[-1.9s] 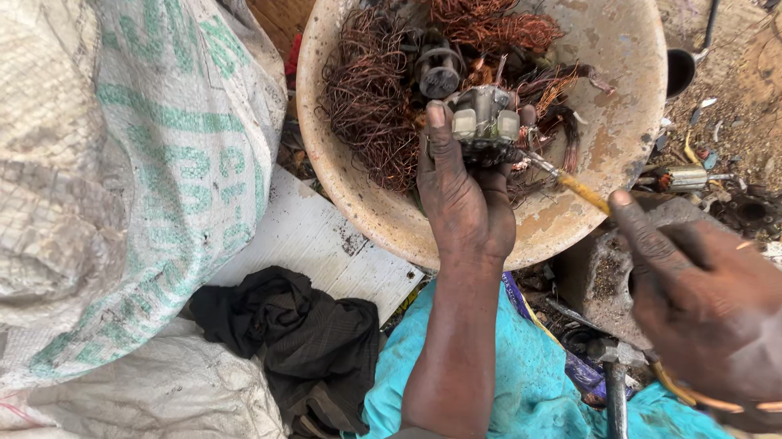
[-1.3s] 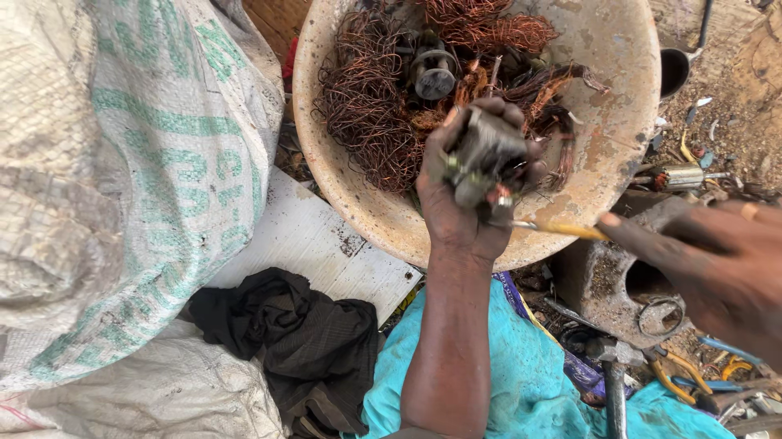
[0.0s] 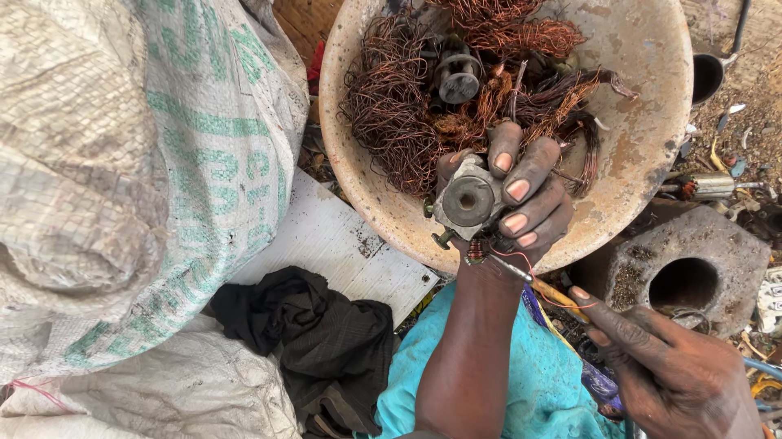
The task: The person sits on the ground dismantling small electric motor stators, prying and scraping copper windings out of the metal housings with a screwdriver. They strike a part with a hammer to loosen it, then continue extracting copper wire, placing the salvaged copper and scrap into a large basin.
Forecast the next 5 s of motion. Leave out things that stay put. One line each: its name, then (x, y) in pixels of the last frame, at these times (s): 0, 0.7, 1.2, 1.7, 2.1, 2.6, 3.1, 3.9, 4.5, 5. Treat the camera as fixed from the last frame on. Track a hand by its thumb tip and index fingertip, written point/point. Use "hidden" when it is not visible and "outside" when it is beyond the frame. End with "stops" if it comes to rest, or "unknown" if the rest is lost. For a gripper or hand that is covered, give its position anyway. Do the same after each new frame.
small grey metal motor part with copper winding: (469, 202) (469, 211) (438, 206) (505, 159) (490, 148) (471, 181) (481, 193) (494, 169) (481, 170) (474, 187)
screwdriver with yellow shaft and green handle: (571, 304) (553, 305) (536, 320) (582, 277) (573, 285) (573, 297) (585, 304) (584, 277) (558, 269) (529, 277)
left hand: (459, 158)/(495, 179) (452, 158)/(494, 188) (428, 175)/(455, 174) (433, 132)/(490, 105) (438, 142)/(492, 103) (427, 164)/(510, 131) (430, 165)/(546, 152) (440, 167)/(522, 116) (445, 182)/(488, 119) (431, 193)/(469, 128)
right hand: (594, 355)/(587, 302) (591, 351)/(569, 301) (543, 346)/(546, 310) (577, 299)/(592, 266) (571, 308)/(585, 274) (582, 330)/(587, 289) (605, 342)/(605, 296) (616, 326)/(607, 275) (553, 297)/(569, 263) (528, 300)/(528, 258)

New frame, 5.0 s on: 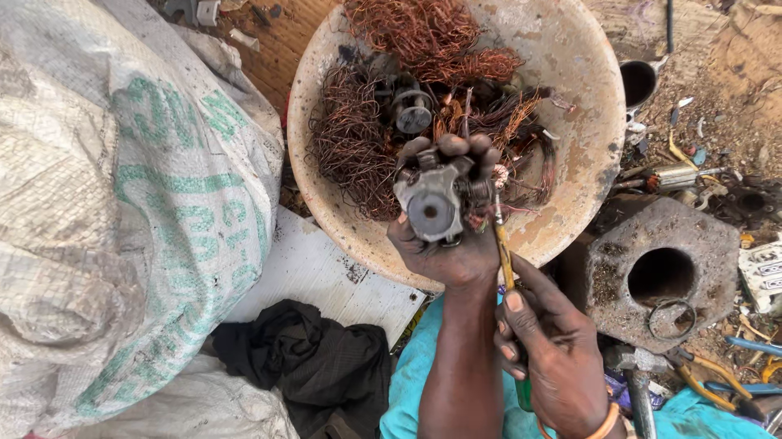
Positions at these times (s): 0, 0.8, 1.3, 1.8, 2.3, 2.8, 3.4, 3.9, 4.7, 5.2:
small grey metal motor part with copper winding: (437, 205) (459, 143) (455, 144) (449, 157) (477, 157) (461, 153) (422, 160) (454, 155) (472, 158) (493, 157)
screwdriver with yellow shaft and green handle: (510, 283) (514, 210) (612, 189) (539, 178) (543, 185) (542, 239) (547, 198) (523, 168) stops
left hand: (397, 215)/(426, 152) (429, 181)/(470, 116) (433, 166)/(422, 133) (397, 166)/(464, 128) (439, 168)/(454, 125) (447, 162)/(430, 134) (384, 169)/(430, 131) (425, 175)/(424, 120) (457, 166)/(443, 141) (471, 178)/(458, 148)
right hand: (510, 305)/(508, 264) (497, 210)/(507, 188) (570, 185)/(558, 171) (508, 206)/(513, 181) (519, 202)/(513, 193) (529, 235)/(520, 220) (556, 217)/(563, 175) (517, 219)/(499, 219) (547, 211)/(526, 176) (575, 191)/(543, 173)

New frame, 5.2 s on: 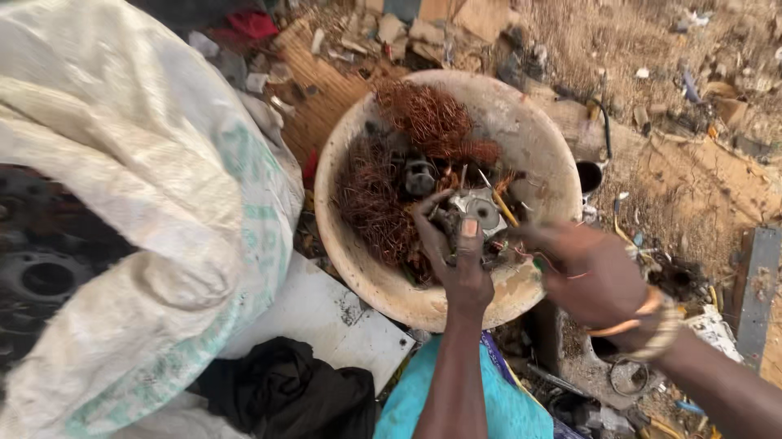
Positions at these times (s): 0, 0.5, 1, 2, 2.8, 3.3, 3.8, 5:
small grey metal motor part with copper winding: (477, 218) (472, 226) (468, 239) (472, 225) (505, 238) (493, 238) (502, 243) (512, 235)
left hand: (459, 234)/(447, 209) (468, 234)/(423, 198) (447, 249)/(454, 202) (443, 215)/(469, 202) (504, 244)/(493, 206) (465, 240)/(483, 202) (501, 255)/(482, 205) (494, 230)/(502, 208)
right hand: (544, 249)/(519, 233) (552, 270)/(512, 230) (565, 270)/(536, 251) (525, 264)/(509, 250) (590, 307)/(576, 312) (573, 302)/(558, 262) (564, 260)/(560, 250) (554, 288)/(543, 277)

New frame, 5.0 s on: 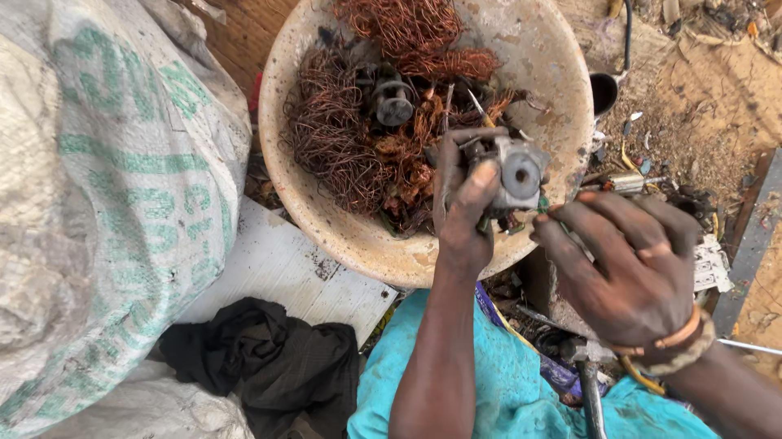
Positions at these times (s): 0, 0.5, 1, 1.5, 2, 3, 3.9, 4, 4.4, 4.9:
small grey metal motor part with copper winding: (510, 177) (513, 174) (493, 164) (471, 152) (550, 173) (600, 304) (527, 226) (518, 220) (545, 220) (549, 235)
left hand: (489, 173)/(498, 143) (497, 177)/(495, 145) (470, 163)/(461, 135) (437, 161)/(424, 133) (586, 182)/(509, 126) (631, 343)/(607, 269) (543, 235)/(486, 191) (542, 227)/(484, 181) (562, 205)/(527, 160) (525, 224)/(557, 208)
right hand: (554, 236)/(543, 226) (578, 227)/(561, 197) (535, 245)/(524, 222) (608, 224)/(612, 217) (668, 344)/(652, 320) (611, 368)/(614, 350) (561, 406)/(587, 365) (661, 417)/(672, 391) outside (711, 329)/(719, 307)

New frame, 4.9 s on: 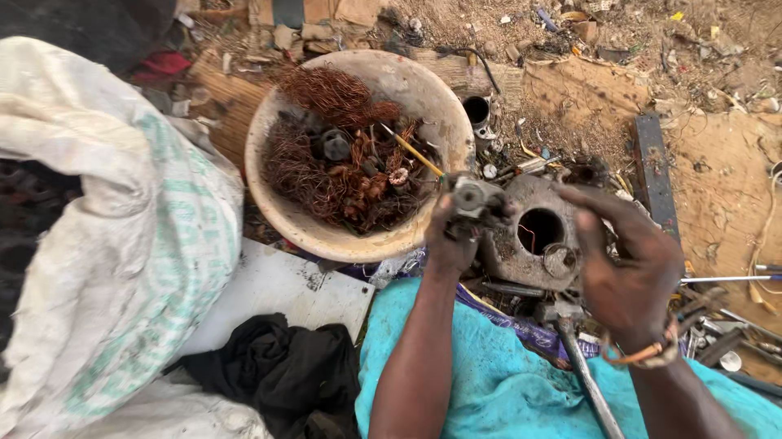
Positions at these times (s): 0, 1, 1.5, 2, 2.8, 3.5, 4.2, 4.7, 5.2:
small grey metal motor part with copper winding: (472, 204) (262, 221) outside (226, 364) (528, 253) (527, 269) (542, 259) (497, 232) (473, 227)
crumpled black cloth: (283, 371) (283, 371) (263, 358) (329, 373) (272, 380) stops
left hand: (448, 197)/(472, 184) (229, 238)/(227, 182) outside (149, 419)/(227, 324) (499, 250)/(526, 223) (498, 268)/(527, 239) (550, 272)/(528, 237) (492, 228)/(484, 208) (463, 225)/(452, 207)
right hand: (583, 219)/(578, 200) (633, 309)/(632, 298) (299, 395)/(286, 379) outside/(292, 436) (617, 327)/(643, 308) (572, 335)/(556, 308) (557, 349)/(539, 340) (568, 321)/(549, 298) (581, 312)/(575, 284)

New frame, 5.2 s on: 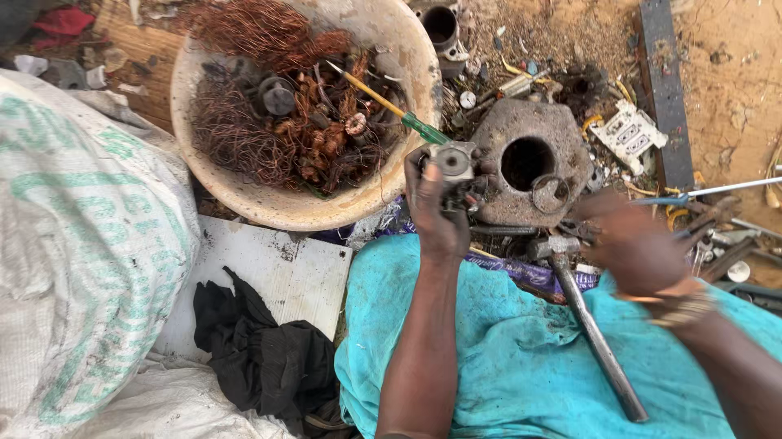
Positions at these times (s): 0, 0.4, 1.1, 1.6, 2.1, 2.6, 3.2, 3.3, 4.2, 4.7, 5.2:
small grey metal motor part with copper winding: (451, 172) (457, 176) (502, 202) (477, 178) (442, 182) (472, 177) (459, 176) (461, 171) (462, 173) (465, 167) (490, 177)
left hand: (438, 172)/(427, 151) (438, 176)/(433, 155) (500, 207)/(490, 163) (476, 177)/(458, 153) (436, 179)/(425, 152) (467, 178)/(452, 152) (460, 176)/(443, 153) (457, 174)/(423, 149) (461, 169)/(430, 148) (466, 164)/(449, 149) (484, 175)/(465, 153)
right hand: (576, 249)/(569, 220) (640, 233)/(621, 203) (545, 255)/(523, 248) (532, 286)/(504, 265) (606, 230)/(603, 213) (530, 234)/(512, 232) (558, 242)/(546, 231) (535, 304)/(529, 299) (536, 230)/(525, 214) (539, 263)/(510, 248) (527, 220)/(514, 194)

